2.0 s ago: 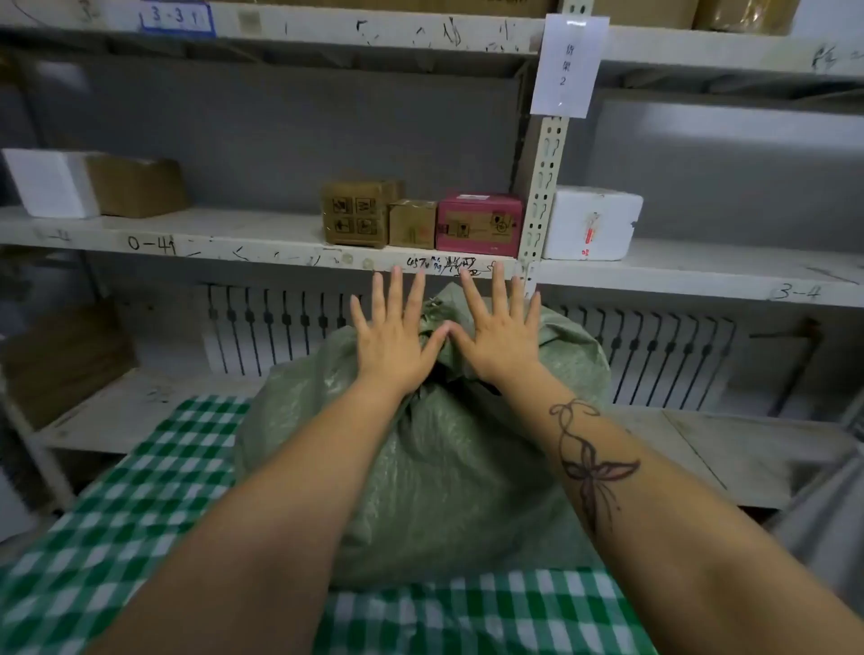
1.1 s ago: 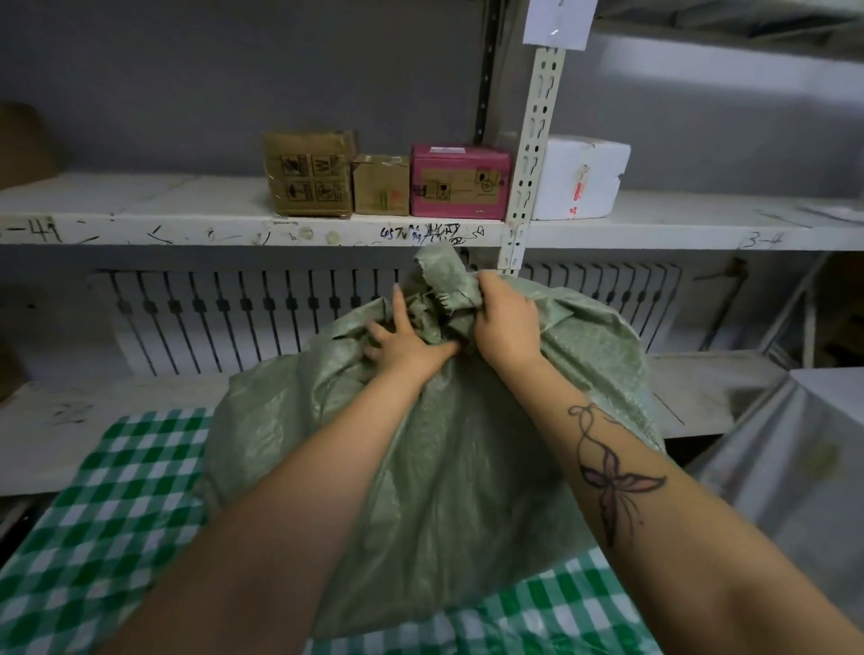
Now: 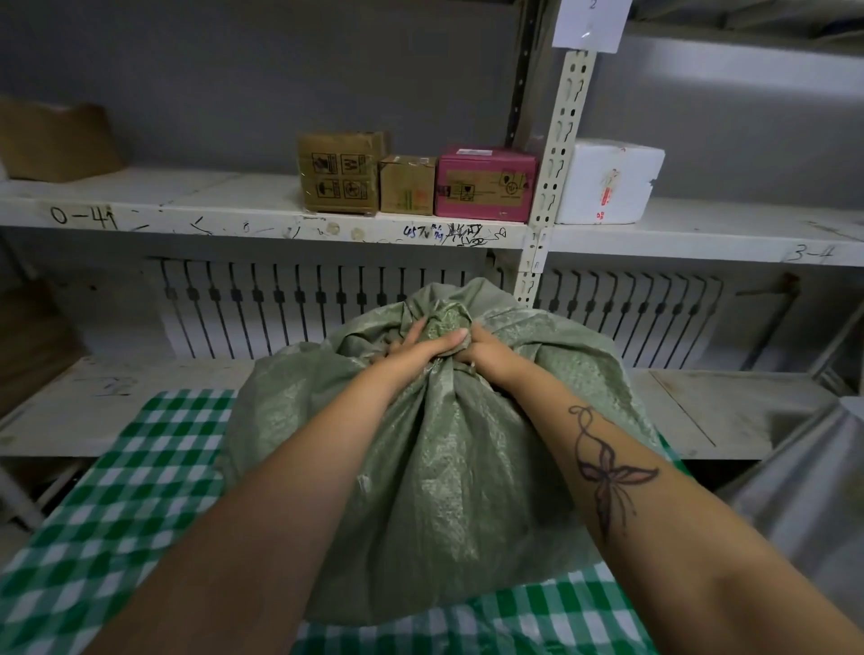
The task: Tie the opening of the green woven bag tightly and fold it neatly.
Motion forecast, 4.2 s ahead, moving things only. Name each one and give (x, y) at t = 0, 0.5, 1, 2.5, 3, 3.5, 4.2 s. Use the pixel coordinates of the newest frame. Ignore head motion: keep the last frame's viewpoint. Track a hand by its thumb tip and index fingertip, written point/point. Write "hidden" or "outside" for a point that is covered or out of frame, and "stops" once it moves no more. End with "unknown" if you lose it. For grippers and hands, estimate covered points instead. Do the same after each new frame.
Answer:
green woven bag: (439, 459) (429, 459) (442, 463) (455, 457) (524, 370) (470, 377) (487, 390)
left hand: (476, 327)/(429, 321) (434, 351)/(421, 333) (477, 367)/(453, 333) (438, 334)/(440, 338) (462, 213)/(456, 211) (461, 283)/(435, 258) (413, 290)/(420, 282)
right hand: (446, 359)/(434, 332) (473, 333)/(454, 295) (518, 324)/(501, 324) (573, 365)/(567, 363) (671, 191)/(660, 179) (468, 239)/(461, 232) (576, 307)/(563, 299)

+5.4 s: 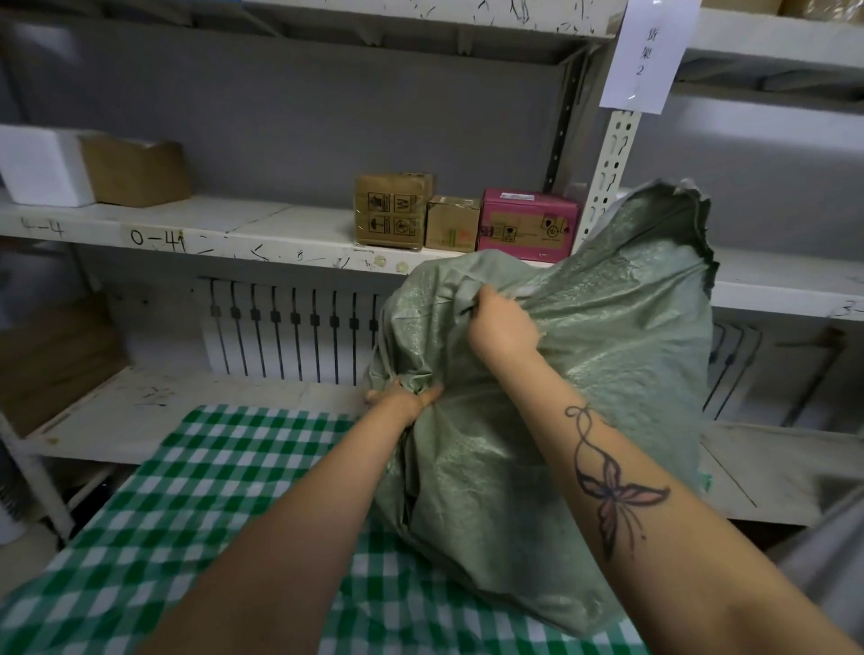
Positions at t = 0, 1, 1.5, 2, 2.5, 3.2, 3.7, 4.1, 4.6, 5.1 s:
green woven bag: (520, 432) (518, 447) (527, 439) (537, 396) (472, 463) (481, 475) (490, 487) (487, 484) (480, 476) (494, 449)
left hand: (442, 374)/(389, 370) (470, 341)/(470, 352) (448, 344)/(452, 346) (450, 321)/(457, 315) (396, 381)/(390, 380) (409, 367)/(409, 366) (486, 372)/(491, 292) (457, 353)/(451, 336) (431, 339)/(423, 325) (464, 305)/(456, 307)
right hand: (489, 314)/(480, 301) (498, 323)/(492, 315) (622, 281)/(611, 264) (592, 185)/(584, 155) (464, 300)/(457, 293) (492, 294)/(494, 258) (495, 347)/(482, 329) (546, 361)/(526, 335) (549, 373)/(521, 373) (591, 263)/(574, 254)

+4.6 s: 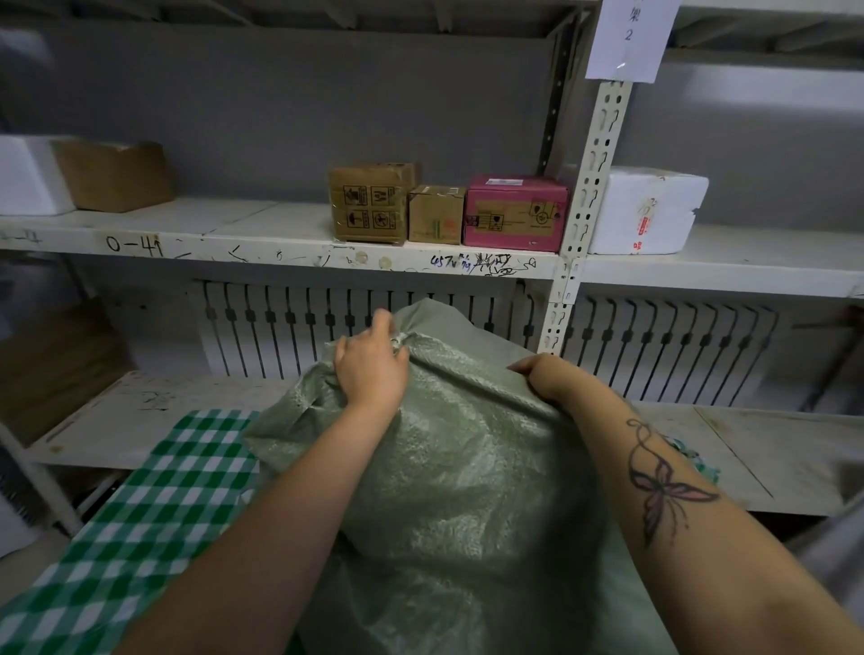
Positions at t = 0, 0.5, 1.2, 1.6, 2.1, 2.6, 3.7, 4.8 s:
green woven bag: (459, 486) (471, 459) (459, 488) (466, 466) (449, 476) (434, 507) (432, 490) (428, 498)
left hand: (403, 341)/(394, 326) (436, 303)/(429, 306) (429, 359)/(428, 361) (414, 314)/(418, 308) (406, 324)/(410, 316) (437, 377)/(444, 354) (417, 346)/(417, 333) (435, 382)/(439, 374)
right hand: (534, 372)/(506, 373) (571, 252)/(554, 243) (469, 353)/(455, 330) (577, 300)/(559, 280) (534, 310)/(514, 298) (447, 353)/(433, 343) (430, 376)/(461, 289) (467, 440)/(436, 336)

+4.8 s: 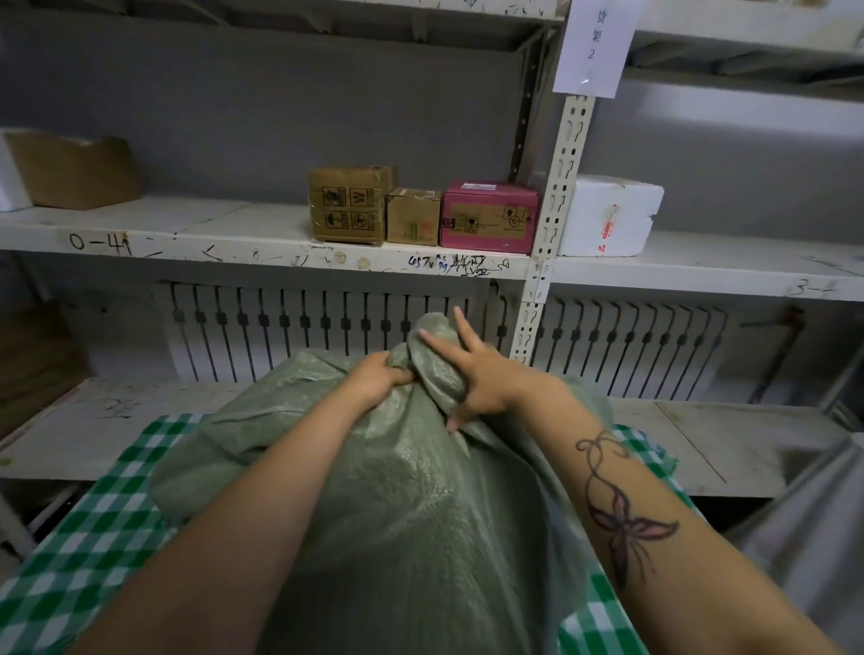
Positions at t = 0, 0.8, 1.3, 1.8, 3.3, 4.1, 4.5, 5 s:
green woven bag: (412, 486) (409, 519) (406, 530) (426, 496) (419, 503) (427, 459) (426, 499) (415, 502)
left hand: (417, 376)/(421, 368) (422, 441)/(403, 381) (413, 435)/(399, 388) (420, 349)/(414, 320) (429, 445)/(428, 359) (438, 326)/(425, 301) (454, 416)/(428, 336) (434, 396)/(422, 358)
right hand: (449, 429)/(418, 330) (440, 395)/(441, 374) (448, 437)/(451, 377) (499, 341)/(473, 302) (432, 397)/(441, 375) (480, 312)/(452, 280) (466, 377)/(449, 366) (507, 348)/(485, 322)

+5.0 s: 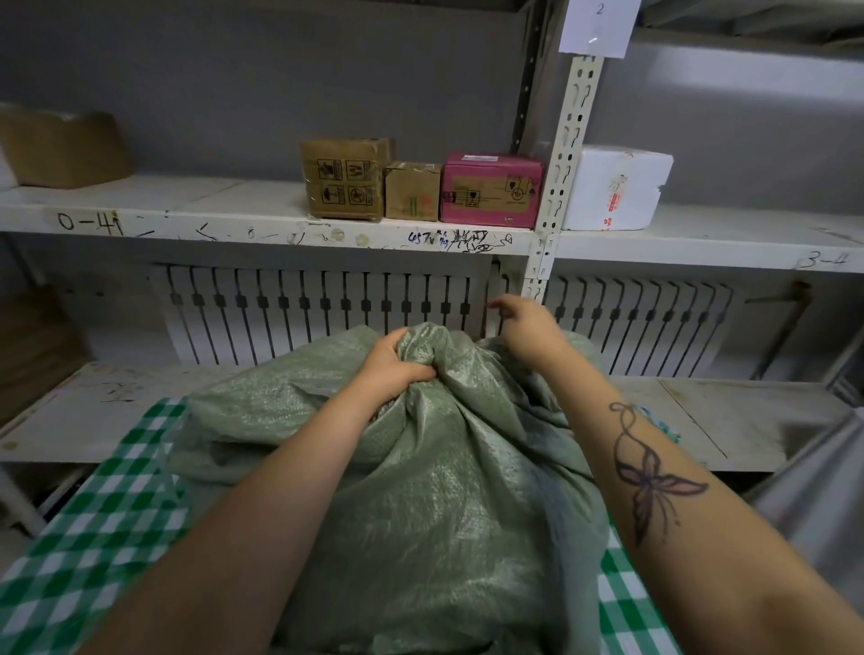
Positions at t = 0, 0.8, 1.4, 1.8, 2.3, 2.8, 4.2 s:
green woven bag: (419, 479) (416, 467) (412, 477) (416, 473) (412, 469) (410, 468) (412, 457)
left hand: (436, 373)/(424, 334) (424, 348)/(403, 319) (391, 347)/(392, 333) (384, 374)/(382, 356) (408, 328)/(415, 311) (426, 374)/(391, 304) (432, 340)/(412, 303)
right hand: (511, 323)/(488, 297) (412, 367)/(432, 281) (429, 372)/(438, 356) (433, 379)/(441, 361) (421, 373)/(431, 351) (426, 345)/(426, 325) (416, 343)/(418, 286)

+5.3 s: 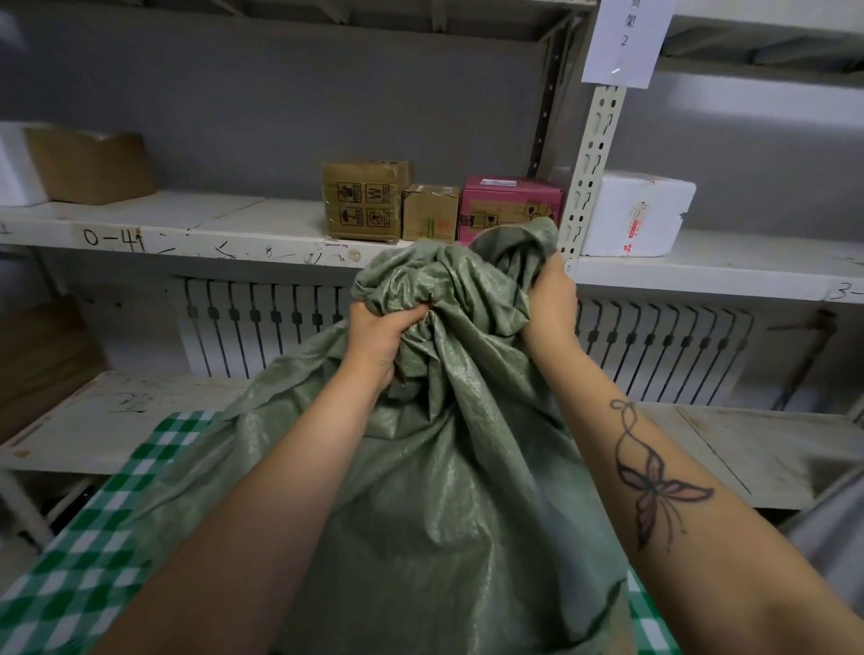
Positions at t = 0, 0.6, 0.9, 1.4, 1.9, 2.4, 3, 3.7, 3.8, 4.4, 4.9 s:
green woven bag: (432, 452) (431, 481) (423, 488) (436, 469) (450, 464) (445, 446) (434, 414) (436, 394) (434, 395) (456, 358) (442, 339)
left hand: (423, 312)/(413, 288) (434, 365)/(431, 327) (447, 376)/(437, 331) (453, 308)/(407, 270) (464, 371)/(432, 310) (424, 367)/(399, 311) (408, 339)/(367, 292) (422, 303)/(393, 309) (426, 295)/(396, 312) (455, 297)/(447, 301) (416, 300)/(395, 284)
right hand: (537, 270)/(536, 262) (431, 388)/(465, 283) (442, 367)/(450, 311) (461, 342)/(468, 306) (448, 368)/(467, 303) (518, 320)/(532, 266) (483, 302)/(451, 309) (489, 319)/(516, 296) (486, 319)/(508, 298) (487, 332)/(455, 315) (521, 304)/(493, 325)

